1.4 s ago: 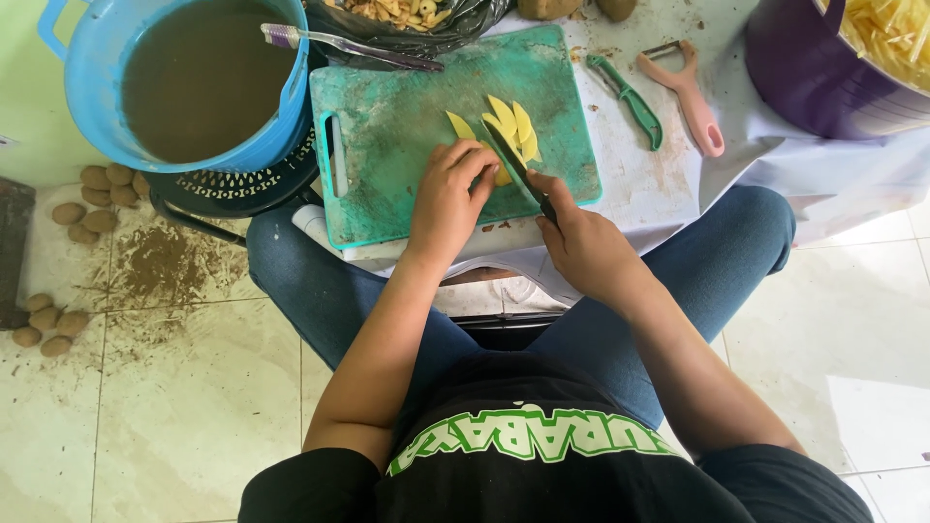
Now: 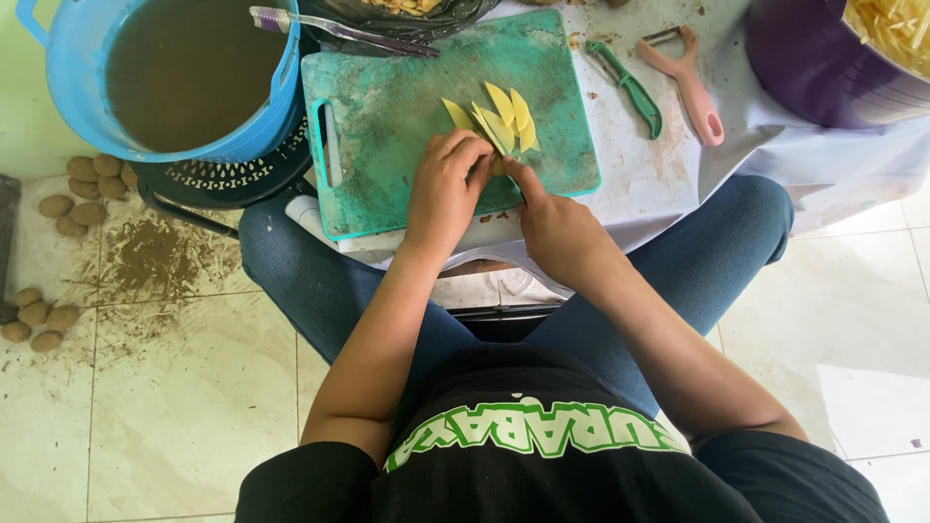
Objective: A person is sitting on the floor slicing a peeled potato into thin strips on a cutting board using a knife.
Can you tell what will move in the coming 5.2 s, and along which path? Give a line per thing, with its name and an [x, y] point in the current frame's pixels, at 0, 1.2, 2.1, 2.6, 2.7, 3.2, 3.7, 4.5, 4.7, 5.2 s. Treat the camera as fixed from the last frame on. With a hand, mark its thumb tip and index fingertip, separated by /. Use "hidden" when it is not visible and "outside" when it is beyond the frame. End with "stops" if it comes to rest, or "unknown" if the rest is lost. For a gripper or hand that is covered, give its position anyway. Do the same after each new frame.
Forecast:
black-handled kitchen knife: [507, 164] [516, 173] [514, 164] [522, 174] [521, 170] [519, 181] [524, 170] [509, 161] [507, 166] [526, 172]
right hand: [529, 210]/[510, 171] [539, 218]/[525, 177] [537, 214]/[523, 175] [546, 218]/[532, 176] [545, 218]/[532, 178] [550, 231]/[530, 192] [548, 216]/[535, 177] [537, 218]/[518, 175] [540, 223]/[520, 180] [550, 216]/[538, 176]

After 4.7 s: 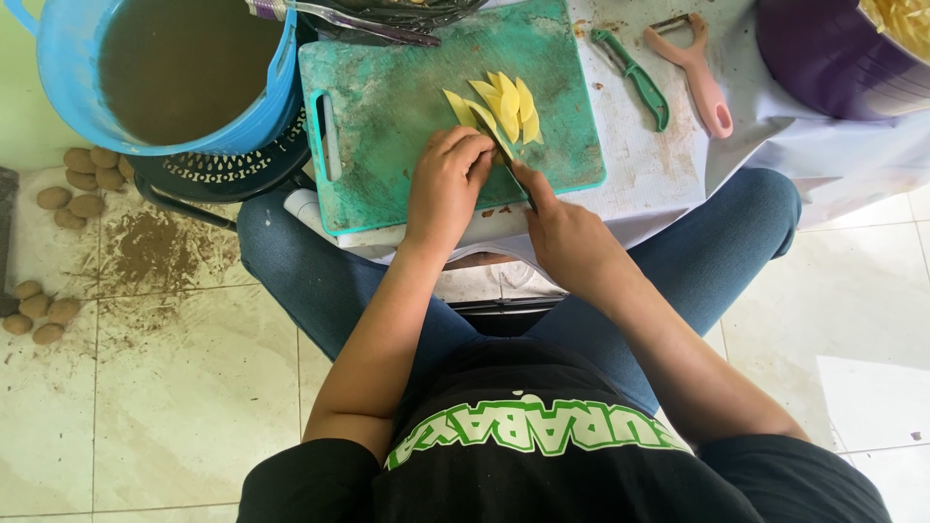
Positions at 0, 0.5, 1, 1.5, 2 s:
black-handled kitchen knife: [507, 161] [527, 167] [507, 164] [535, 179] [516, 175]
right hand: [540, 218]/[520, 175] [550, 211]/[538, 171] [534, 213]/[518, 175] [561, 226]/[549, 185] [540, 221]/[524, 181]

